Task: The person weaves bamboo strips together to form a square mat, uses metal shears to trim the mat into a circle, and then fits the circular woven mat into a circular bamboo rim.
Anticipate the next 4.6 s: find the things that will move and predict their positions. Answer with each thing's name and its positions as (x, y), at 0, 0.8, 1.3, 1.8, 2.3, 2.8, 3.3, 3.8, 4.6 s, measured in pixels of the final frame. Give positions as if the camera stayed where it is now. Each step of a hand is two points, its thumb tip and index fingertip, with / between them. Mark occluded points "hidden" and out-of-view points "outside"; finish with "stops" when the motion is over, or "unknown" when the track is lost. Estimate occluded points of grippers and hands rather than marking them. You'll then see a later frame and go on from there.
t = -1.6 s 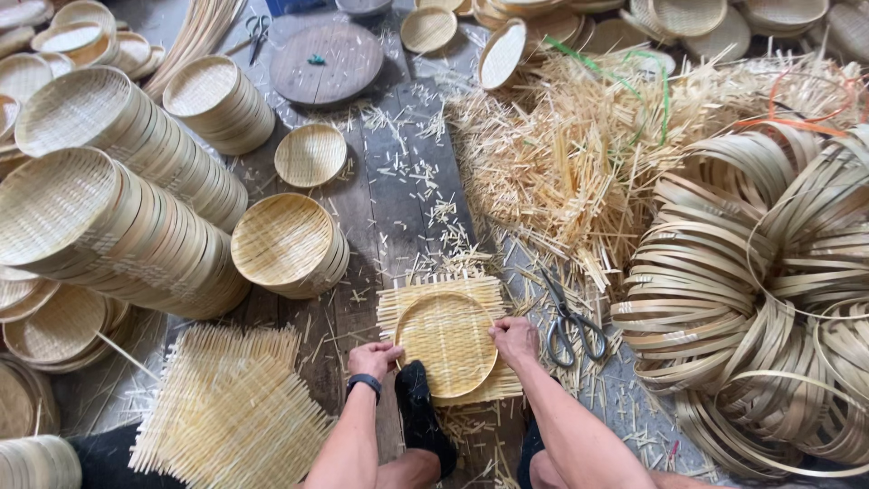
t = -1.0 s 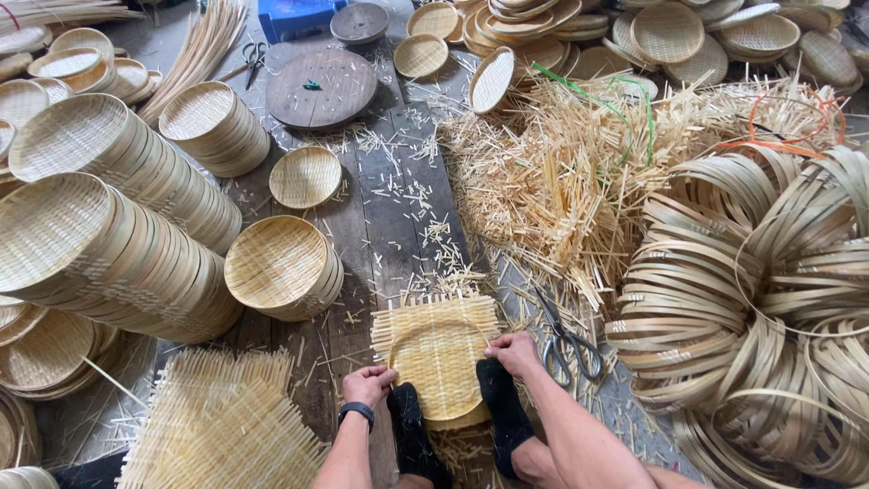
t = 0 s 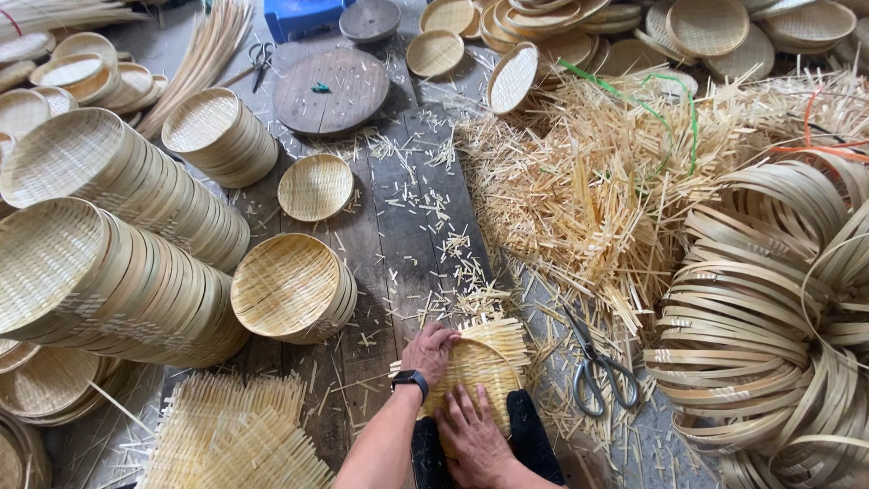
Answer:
woven bamboo tray with round rim: (471, 380) (461, 389) (465, 396) (466, 402) (457, 401) (469, 404) (472, 395) (476, 385) (482, 392)
large metal shears: (593, 361) (593, 361) (593, 361) (593, 361) (593, 361) (593, 361) (589, 348) (591, 370) (530, 380)
left hand: (455, 337)/(456, 335) (455, 328)/(451, 336) (456, 331)/(454, 337) (428, 328)/(424, 319) (408, 371)/(411, 380) (468, 372)/(453, 353) (462, 456)/(464, 433) (489, 398)/(482, 350) (510, 404)/(489, 362)
right hand: (451, 458)/(441, 409) (465, 331)/(464, 337) (477, 332)/(474, 347) (437, 339)/(443, 349) (414, 349)/(435, 347) (595, 361)/(615, 354) (593, 393)/(600, 385) (600, 412)/(610, 397) (543, 397)/(564, 381)

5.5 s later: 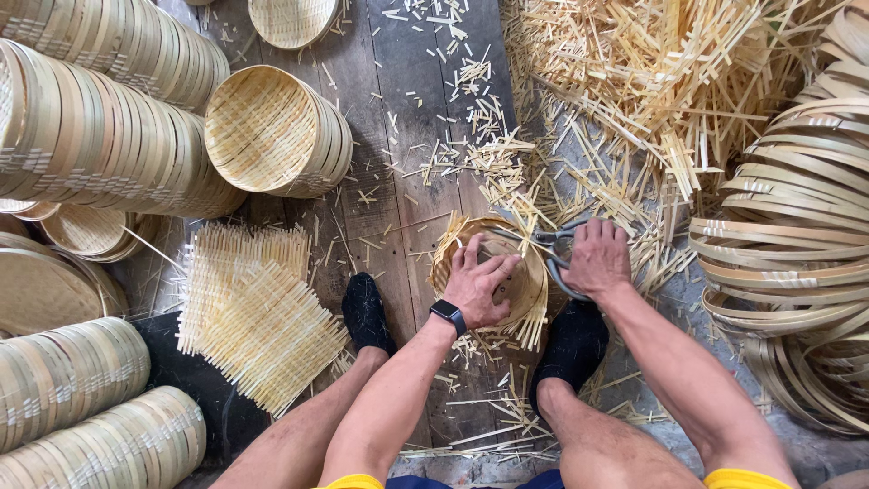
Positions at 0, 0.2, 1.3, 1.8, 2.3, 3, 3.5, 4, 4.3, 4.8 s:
left hand: (502, 304)/(517, 257) (509, 282)/(475, 234) (503, 304)/(504, 239) (519, 274)/(479, 237) (516, 296)/(503, 251) (498, 306)/(509, 273) (503, 279)/(476, 238) (491, 291)/(481, 236) (485, 295)/(494, 245) (480, 302)/(503, 258)
right hand: (568, 249)/(593, 244) (590, 250)/(606, 250) (557, 247)/(586, 239) (552, 247)/(584, 235) (573, 247)/(592, 239) (587, 258)/(605, 250) (591, 252)/(603, 246) (584, 245)/(601, 247) stops

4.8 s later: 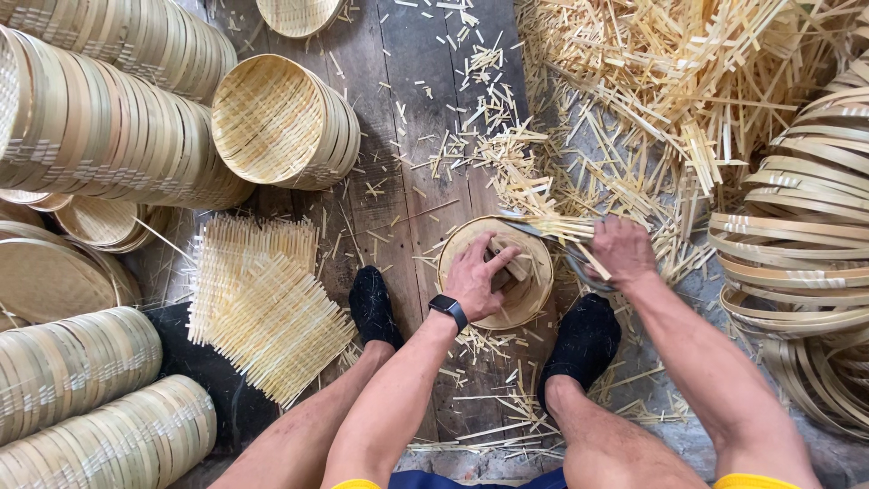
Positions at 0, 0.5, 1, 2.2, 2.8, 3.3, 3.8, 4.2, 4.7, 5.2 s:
woven bamboo tray with round rim: (496, 273) (496, 278) (497, 274) (499, 280) (497, 271) (499, 264) (520, 251) (485, 261) (424, 245) (462, 261)
round wooden mold: (498, 272) (498, 277) (500, 273) (496, 282) (495, 263) (497, 261) (527, 276) (542, 280) (512, 263) (540, 289)
large metal shears: (563, 238) (563, 240) (632, 220) (634, 229) stops
left hand: (494, 294)/(519, 249) (497, 303)/(521, 260) (514, 255)/(495, 221) (450, 267)/(442, 260) (436, 266)/(449, 264) (469, 294)/(477, 297) (501, 269)/(498, 239) (447, 240)/(462, 225) (346, 221)/(370, 226) (406, 211)/(415, 212)
right hand: (599, 233)/(611, 236) (587, 245)/(609, 245) (625, 266)/(663, 244) (544, 290)/(553, 270) (549, 289)/(543, 286) (535, 294)/(534, 299) (520, 280)/(552, 245) (567, 290)/(551, 254) (534, 283)/(525, 241) (553, 278)/(551, 276)

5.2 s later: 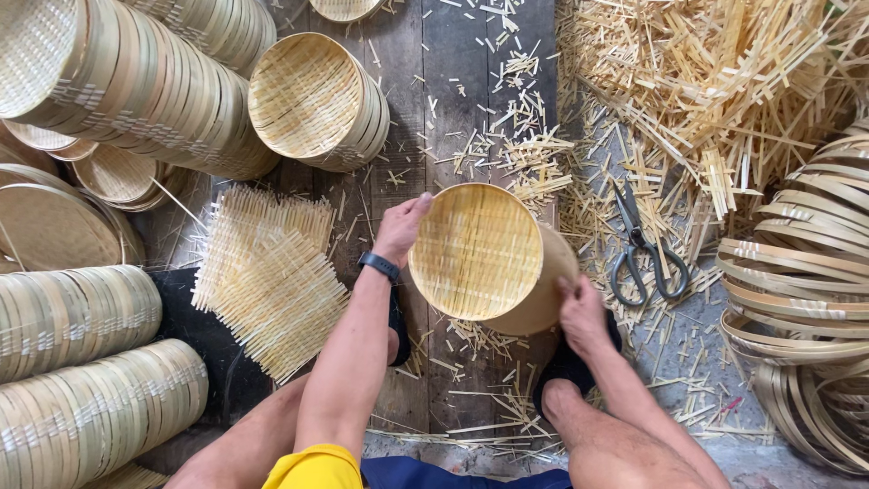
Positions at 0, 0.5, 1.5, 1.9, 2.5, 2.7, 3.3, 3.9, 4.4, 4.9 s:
woven bamboo tray with round rim: (475, 251) (501, 254) (302, 95) (300, 98) (308, 95) stops
round wooden mold: (546, 288) (496, 276) (496, 276) (496, 276) (496, 276) (496, 276) (496, 276) (496, 276) hidden hidden
square woven bamboo mat: (276, 302) (276, 302) (276, 302) (276, 302) (274, 296) (272, 298) (293, 308) (267, 303) (480, 275) (508, 266)
left hand: (427, 198)/(434, 201) (505, 225)/(497, 203) (320, 156)/(330, 142) (320, 161)/(329, 145) (338, 288)/(300, 246) (331, 301)/(282, 255) (267, 327)/(227, 345) (212, 313)/(205, 310) (411, 246)/(415, 232) (453, 269)/(446, 264)
right hand: (559, 280)/(556, 279) (572, 289)/(597, 274) (567, 307)/(573, 300) (567, 306)/(572, 301) (569, 307)/(575, 303) (568, 306)/(575, 301) (568, 300)/(576, 298) (564, 300)/(575, 298) (633, 267)/(575, 261) (559, 274)/(570, 260)

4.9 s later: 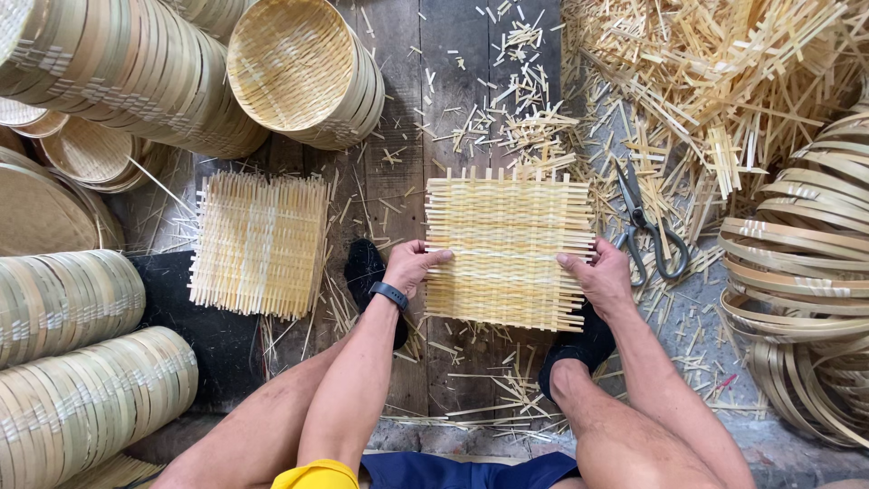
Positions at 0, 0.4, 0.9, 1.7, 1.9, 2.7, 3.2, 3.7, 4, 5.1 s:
thin bamboo hoop: hidden hidden hidden outside outside (691, 429) outside (535, 487) (473, 285) (445, 275)
left hand: (450, 253)/(441, 248) (450, 243)/(440, 240) (447, 244)/(440, 239) (431, 225)/(408, 215) (413, 219)/(395, 208) (598, 326)/(644, 298) (472, 321)/(505, 354) (470, 280)/(485, 334) (360, 250)/(390, 252) (363, 233)/(374, 260)
right hand: (559, 259)/(569, 244) (562, 248)/(573, 235) (561, 245)/(575, 235) outside outside (621, 460)/(658, 438) (505, 380)/(511, 359) (488, 330)/(507, 328) (623, 247)/(579, 260) (561, 271)/(551, 314)

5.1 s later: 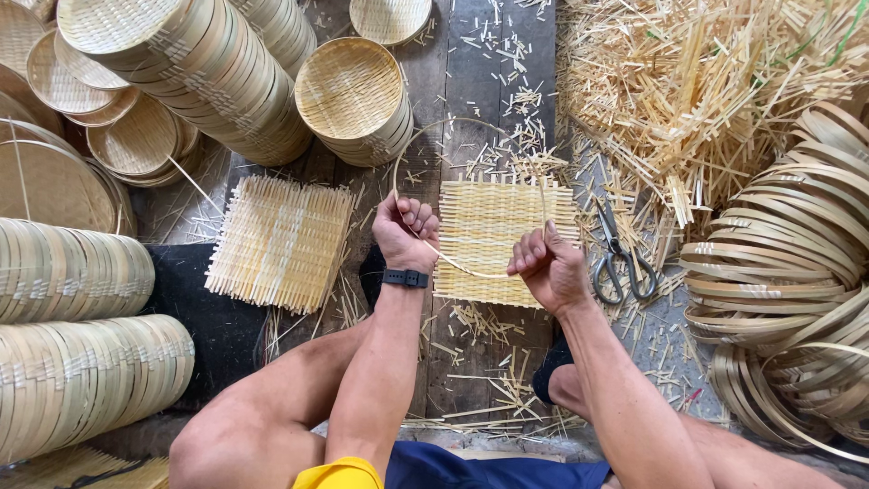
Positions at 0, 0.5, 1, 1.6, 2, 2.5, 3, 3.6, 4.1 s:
square woven bamboo mat: (505, 242) (505, 242) (505, 242) (505, 242) (505, 242) (505, 242) (505, 242) (505, 242) (515, 216)
thin bamboo hoop: (470, 198) (505, 252) (512, 231) (508, 225) (510, 223) (511, 228) (508, 229) (507, 229) (517, 216)
left hand: (391, 191)/(400, 210) (442, 197)/(446, 217) (434, 191)/(451, 203) (451, 221)/(447, 215) (455, 227)/(447, 223) (457, 228)/(451, 226) (455, 229)/(450, 229) (456, 229)/(451, 227) (507, 180)/(507, 177)
right hand: (552, 216)/(544, 251) (574, 209)/(566, 233) (584, 197)/(573, 202) (560, 228)/(564, 226) (559, 233)/(564, 227) (559, 234)/(562, 230) (556, 234)/(562, 228) (551, 233)/(561, 229) (484, 264)/(481, 225)

